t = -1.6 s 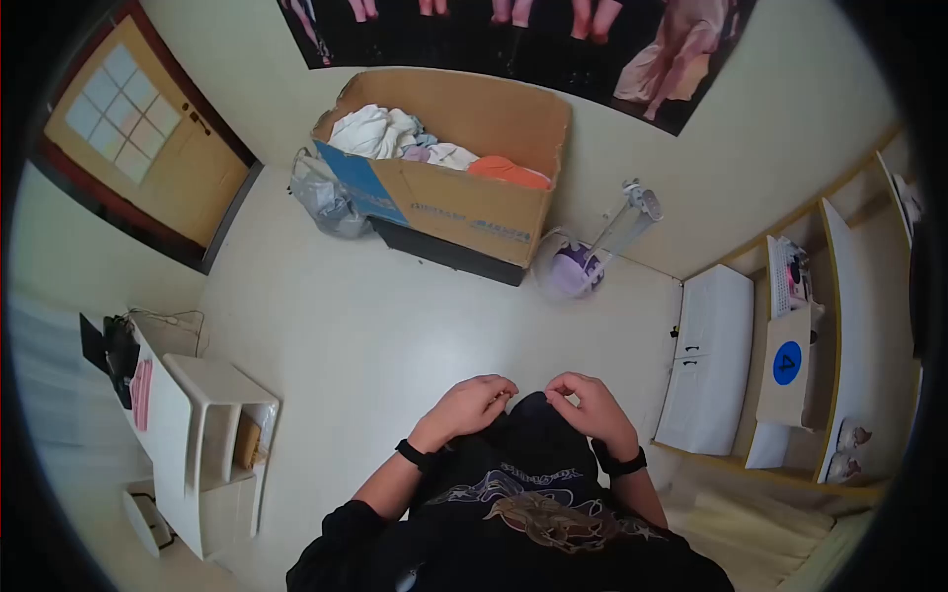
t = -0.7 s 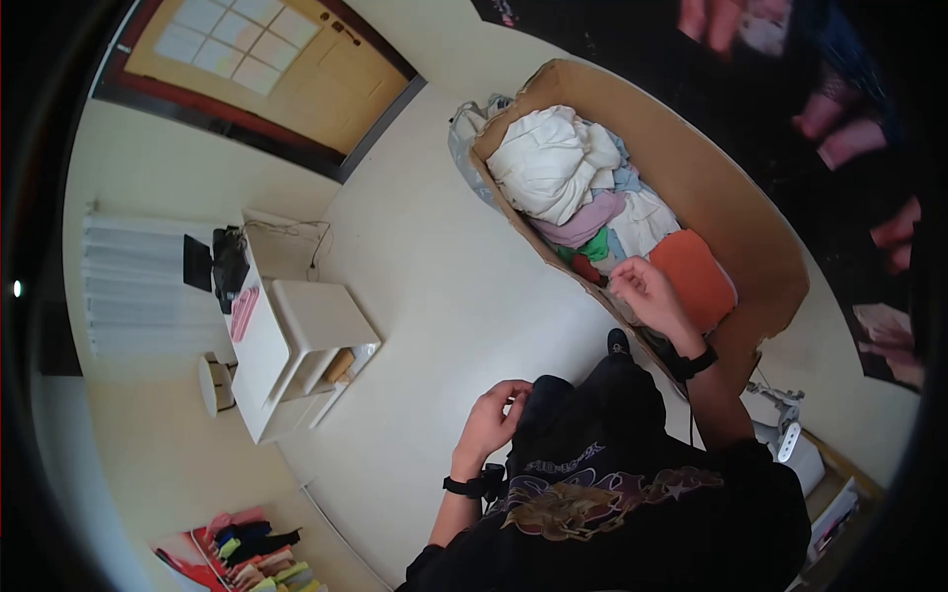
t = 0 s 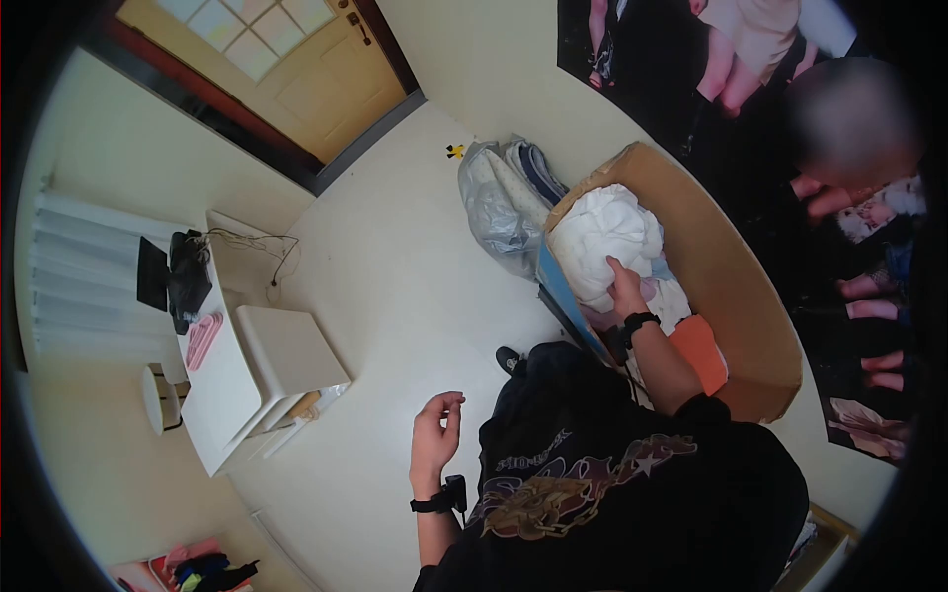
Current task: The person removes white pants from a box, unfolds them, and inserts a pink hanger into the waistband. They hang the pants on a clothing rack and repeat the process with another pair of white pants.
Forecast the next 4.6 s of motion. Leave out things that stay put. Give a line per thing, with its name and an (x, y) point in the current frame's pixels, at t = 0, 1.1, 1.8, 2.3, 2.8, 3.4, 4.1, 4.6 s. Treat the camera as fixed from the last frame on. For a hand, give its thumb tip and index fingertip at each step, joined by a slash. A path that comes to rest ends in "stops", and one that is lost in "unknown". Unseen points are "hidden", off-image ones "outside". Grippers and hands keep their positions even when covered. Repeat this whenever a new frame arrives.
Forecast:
white pants: (607, 237) (674, 181) (383, 379) (342, 444) (307, 457) (228, 391) (217, 352) (207, 358)
left hand: (454, 404)/(458, 396) (504, 315)/(502, 285) (367, 445)/(362, 428) (353, 455)/(334, 432) (316, 479)/(304, 481) (231, 421)/(224, 433) (204, 387)/(201, 379) (211, 390)/(212, 382)
right hand: (604, 255)/(607, 265) (752, 240)/(731, 202) (441, 342)/(429, 318) (352, 412)/(349, 406) (295, 417)/(284, 419) (229, 346)/(216, 355) (231, 298)/(223, 304) (200, 316)/(200, 324)

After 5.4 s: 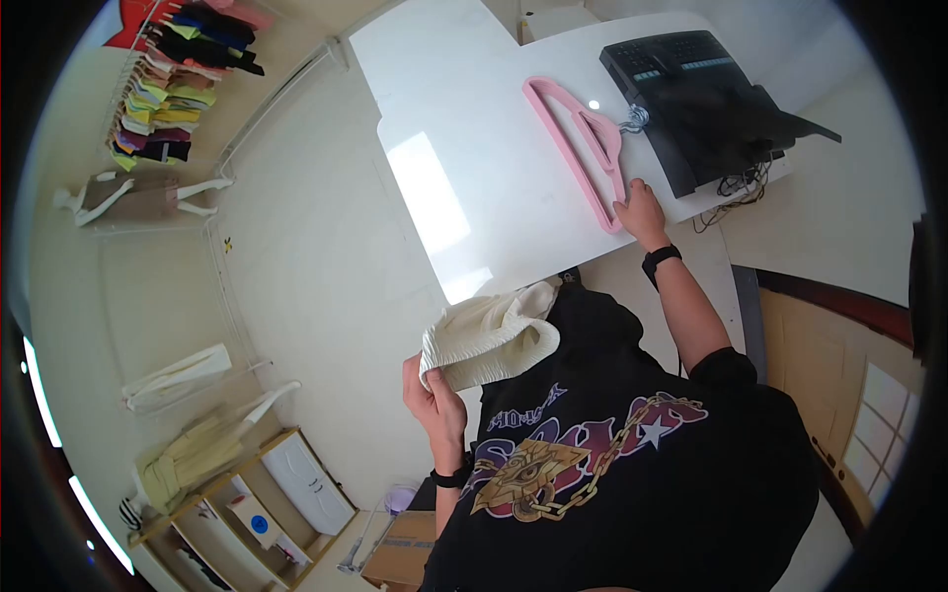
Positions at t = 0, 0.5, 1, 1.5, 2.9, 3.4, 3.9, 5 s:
white pants: (489, 337) (465, 353) (431, 358) (413, 364) (322, 371) (272, 349) (256, 369) (205, 295)
pink hanger: (581, 148) (588, 143) (417, 124) (276, 372) (245, 398) (197, 390) (178, 409) (145, 322)
left hand: (430, 363)/(435, 351) (411, 397)/(421, 390) (337, 428)/(331, 409) (315, 453)/(304, 438) (247, 434)/(244, 433) (201, 420)/(196, 419) (194, 432)/(195, 433) (173, 368)/(176, 367)
right hand: (622, 202)/(633, 187) (627, 175)/(636, 174) (490, 220)/(486, 199) (316, 400)/(329, 417) (249, 388)/(254, 377) (192, 382)/(203, 378) (177, 402)/(182, 398) (158, 318)/(164, 319)

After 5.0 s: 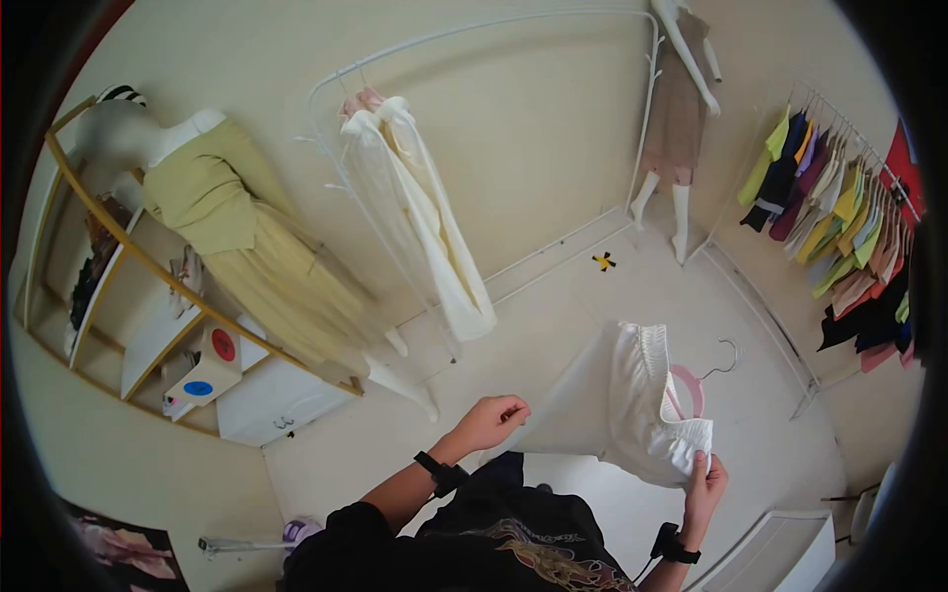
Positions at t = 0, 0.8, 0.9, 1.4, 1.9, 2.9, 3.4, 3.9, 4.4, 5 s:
white pants: (630, 407) (496, 203) (482, 185) (417, 101) (406, 138) (452, 170) stops
pink hanger: (684, 391) (444, 123) (431, 112) (387, 51) (385, 92) (349, 96) hidden hidden hidden hidden
left hand: (524, 415)/(523, 416) (404, 340)/(408, 345) (395, 347)/(399, 352) (383, 295)/(387, 298) (400, 306)/(404, 310) (391, 400)/(396, 400) (419, 527)/(422, 524) outside outside outside
right hand: (692, 454)/(679, 461) (520, 196)/(516, 192) (504, 179)/(500, 173) (432, 102)/(425, 93) (412, 143)/(406, 141) (416, 132)/(414, 117) (367, 465)/(362, 471) outside outside outside

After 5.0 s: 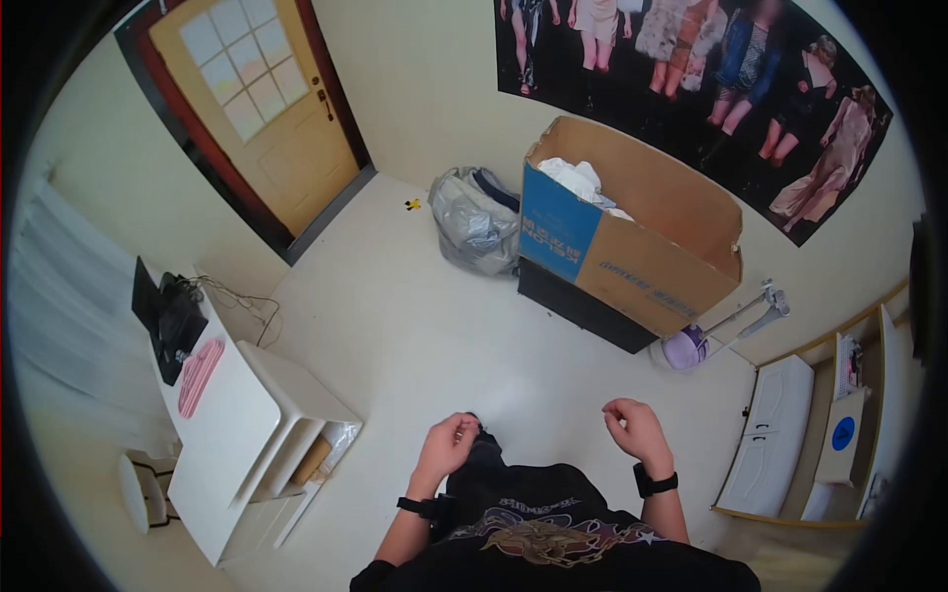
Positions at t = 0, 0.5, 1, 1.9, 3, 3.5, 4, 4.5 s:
white pants: (573, 181) (573, 181) (564, 183) (573, 138) (380, 295) (314, 290) (282, 267) (246, 255)
left hand: (473, 426)/(475, 423) (426, 347)/(428, 348) (490, 220)/(490, 224) (484, 199)/(483, 203) (364, 300)/(363, 298) (282, 296)/(287, 302) (263, 246)/(261, 268) (231, 255)/(225, 261)
right hand: (611, 420)/(610, 416) (518, 278)/(513, 269) (581, 181)/(594, 181) (588, 122)/(584, 122) (389, 267)/(397, 252) (320, 243)/(304, 240) (280, 247)/(263, 249) (240, 216)/(231, 227)

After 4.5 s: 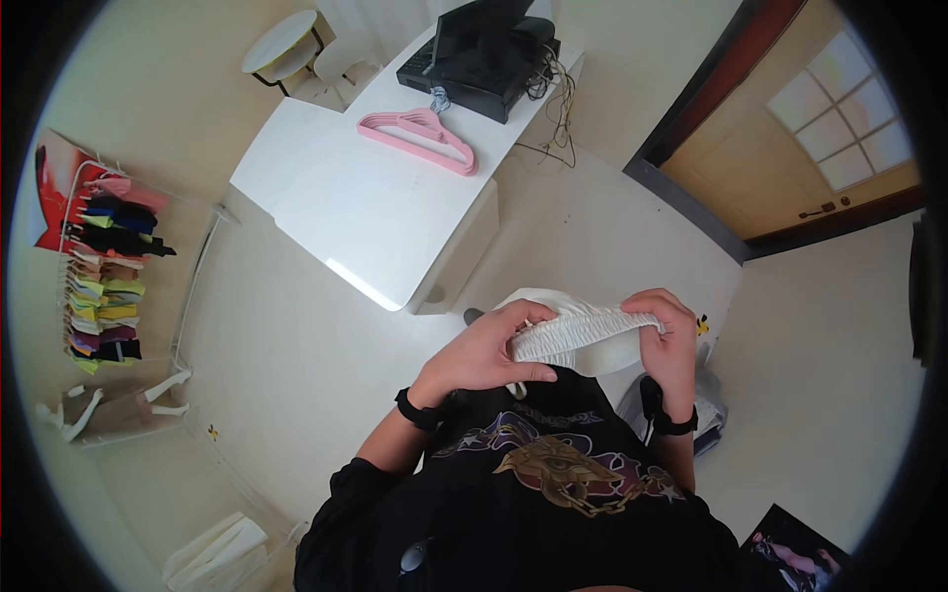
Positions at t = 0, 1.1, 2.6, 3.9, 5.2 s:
white pants: (578, 332) (422, 107) (384, 381) (316, 570) outside
pink hanger: (418, 138) (418, 138) (373, 326) (349, 525) outside
left hand: (552, 373)/(552, 320) (412, 196)/(413, 182) (415, 385)/(409, 386) (359, 566)/(360, 568) outside
right hand: (648, 328)/(626, 311) (454, 126)/(455, 123) (387, 293)/(409, 291) (327, 530)/(318, 512) (323, 574)/(322, 575)

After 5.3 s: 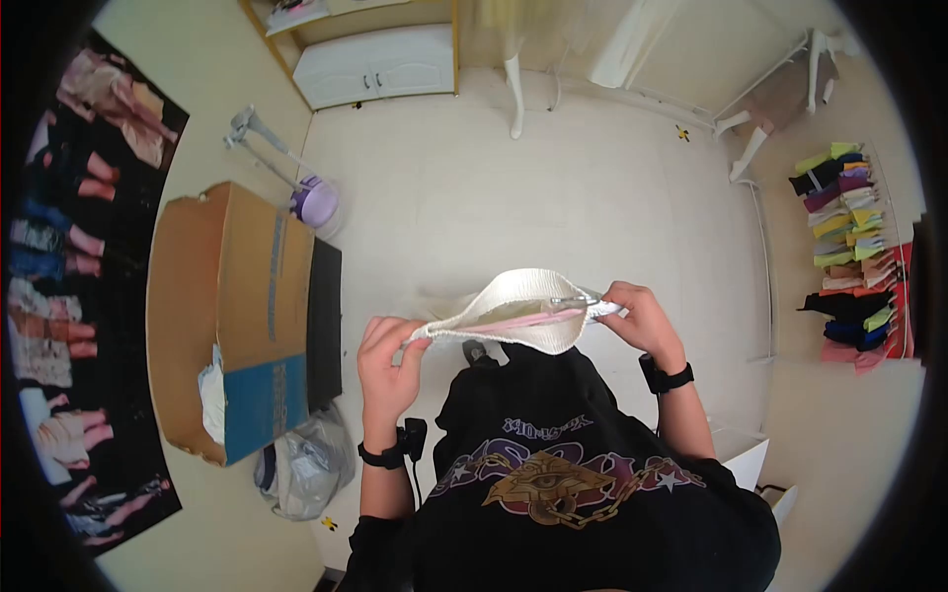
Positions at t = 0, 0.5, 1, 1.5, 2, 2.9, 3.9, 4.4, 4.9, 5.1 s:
white pants: (514, 311) (610, 252) (710, 198) (737, 135) (718, 76) (742, 50) outside outside stops
pink hanger: (529, 318) (647, 232) (753, 200) (772, 127) (739, 54) (785, 67) outside outside stops
left hand: (426, 337)/(423, 327) (564, 211)/(560, 200) (678, 146)/(673, 142) (706, 86)/(695, 85) (674, 41)/(670, 45) (694, 21)/(691, 23) (669, 9)/(661, 7) outside (680, 1)/outside (686, 3)/(679, 2)
right hand: (599, 316)/(601, 308) (683, 275)/(688, 278) (764, 251)/(768, 256) (785, 187)/(788, 192) (768, 104)/(768, 109) (799, 101)/(798, 102) outside outside outside outside

